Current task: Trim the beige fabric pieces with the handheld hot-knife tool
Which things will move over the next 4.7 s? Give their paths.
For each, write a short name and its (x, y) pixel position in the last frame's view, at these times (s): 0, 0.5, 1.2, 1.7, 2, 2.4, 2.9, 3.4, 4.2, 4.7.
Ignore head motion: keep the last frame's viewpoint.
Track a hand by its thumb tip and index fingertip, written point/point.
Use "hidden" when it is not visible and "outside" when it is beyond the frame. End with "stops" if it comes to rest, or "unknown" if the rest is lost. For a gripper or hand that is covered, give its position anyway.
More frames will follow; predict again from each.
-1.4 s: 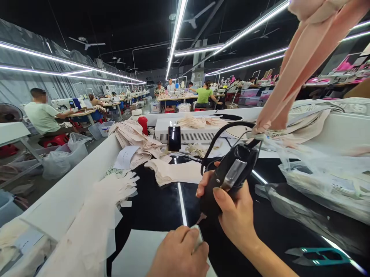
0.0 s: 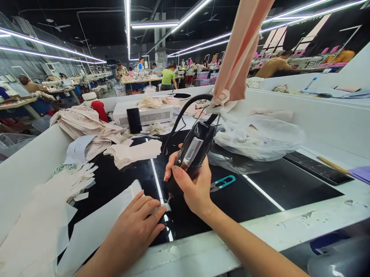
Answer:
black handheld hot-knife tool: (193, 154) (199, 152) (196, 154) (231, 164) (206, 152) (188, 152) (188, 152) (188, 152) (189, 150) (193, 152)
right hand: (168, 163)/(182, 157) (174, 160)/(188, 155) (171, 161)/(185, 154) (204, 172)/(208, 156) (182, 157)/(193, 151) (165, 159)/(178, 154) stops

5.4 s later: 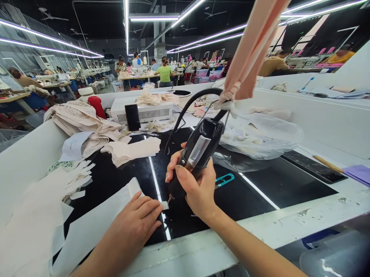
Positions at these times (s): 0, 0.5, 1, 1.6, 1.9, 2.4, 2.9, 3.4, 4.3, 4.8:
black handheld hot-knife tool: (198, 154) (195, 158) (202, 158) (202, 158) (196, 151) (181, 153) (193, 154) (190, 158) (196, 161) (189, 140)
beige fabric piece: (99, 221) (99, 221) (98, 218) (99, 219) (99, 220) (99, 220) (99, 219) (100, 219) (98, 220) (142, 204)
left hand: (160, 219)/(165, 208) (158, 217)/(164, 209) (152, 207)/(156, 209) (149, 207)/(155, 211) (147, 207)/(153, 213) (148, 207)/(155, 211) (146, 207)/(154, 214) (147, 208)/(155, 212) (148, 208)/(155, 211) (136, 211)/(143, 215)
right hand: (170, 161)/(183, 151) (169, 165)/(183, 157) (176, 167)/(186, 158) (177, 167)/(186, 159) (168, 159)/(181, 148) (157, 162)/(170, 152) (168, 161)/(179, 149) (164, 167)/(176, 155) (171, 168)/(182, 157) (169, 147)/(180, 143)

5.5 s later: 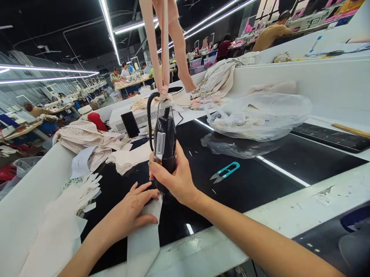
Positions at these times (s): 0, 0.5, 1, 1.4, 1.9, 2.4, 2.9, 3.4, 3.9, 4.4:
black handheld hot-knife tool: (165, 148) (160, 153) (160, 160) (159, 166) (165, 159) (163, 164) (177, 166) (160, 151) (145, 150) (147, 151)
beige fabric piece: (143, 242) (144, 246) (144, 249) (144, 251) (150, 248) (131, 242) (137, 247) stops
left hand: (154, 218)/(158, 203) (153, 221)/(156, 206) (154, 220)/(160, 203) (154, 221)/(163, 192) (147, 227)/(152, 222) (137, 211)/(150, 204) (145, 206)/(151, 202) (144, 209)/(151, 205) stops
right hand: (146, 163)/(158, 154) (143, 167)/(154, 158) (140, 174)/(152, 164) (138, 181)/(150, 170) (141, 172)/(157, 163) (142, 178)/(153, 163) (157, 185)/(163, 162) (140, 165)/(151, 149) (127, 161)/(140, 151) (129, 161)/(141, 152)

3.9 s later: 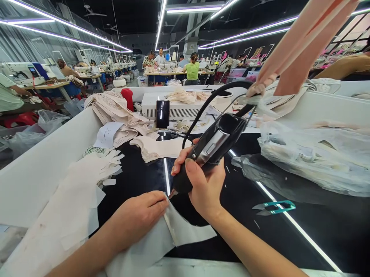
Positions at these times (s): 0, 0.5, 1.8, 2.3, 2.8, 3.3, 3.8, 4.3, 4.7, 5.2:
black handheld hot-knife tool: (210, 152) (211, 153) (223, 165) (228, 168) (249, 174) (291, 196) (282, 189) (255, 181) (243, 176) (239, 173)
beige fabric piece: (153, 242) (153, 243) (152, 249) (151, 251) (150, 250) (136, 229) (135, 229) (133, 229) (134, 228) (137, 224)
left hand: (164, 208)/(168, 206) (163, 209)/(169, 208) (169, 223)/(173, 220) (166, 225)/(172, 224) (166, 225)/(173, 223) (186, 241)/(188, 239) (179, 242)/(188, 238) (178, 239)/(190, 237) (178, 238)/(190, 236) (173, 225)/(186, 222)
right hand: (181, 156)/(194, 149) (183, 156)/(197, 151) (194, 171)/(208, 163) (197, 173)/(212, 165) (216, 179)/(229, 170) (261, 208)/(262, 192) (254, 203)/(255, 186) (217, 188)/(235, 176) (208, 183)/(226, 172) (215, 177)/(223, 169)

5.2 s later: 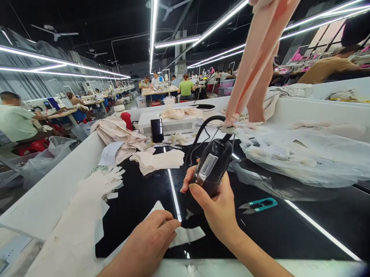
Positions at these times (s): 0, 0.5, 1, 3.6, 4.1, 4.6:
black handheld hot-knife tool: (209, 174) (255, 142) stops
beige fabric piece: (139, 235) (160, 224) (161, 158) (143, 164) stops
beige fabric piece: hidden hidden hidden hidden (128, 206) (139, 210)
left hand: (171, 231)/(181, 227) (167, 185)/(168, 187) (151, 147)/(148, 143) unknown
right hand: (186, 177)/(195, 172) (179, 222)/(171, 205) (175, 149)/(171, 150) unknown

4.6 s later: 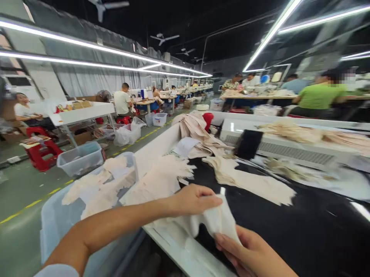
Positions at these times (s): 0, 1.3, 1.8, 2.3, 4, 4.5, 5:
beige fabric piece: (219, 222) hidden hidden (214, 217) hidden hidden (210, 219)
left hand: (227, 205)/(215, 212) (227, 197)/(227, 190) unknown

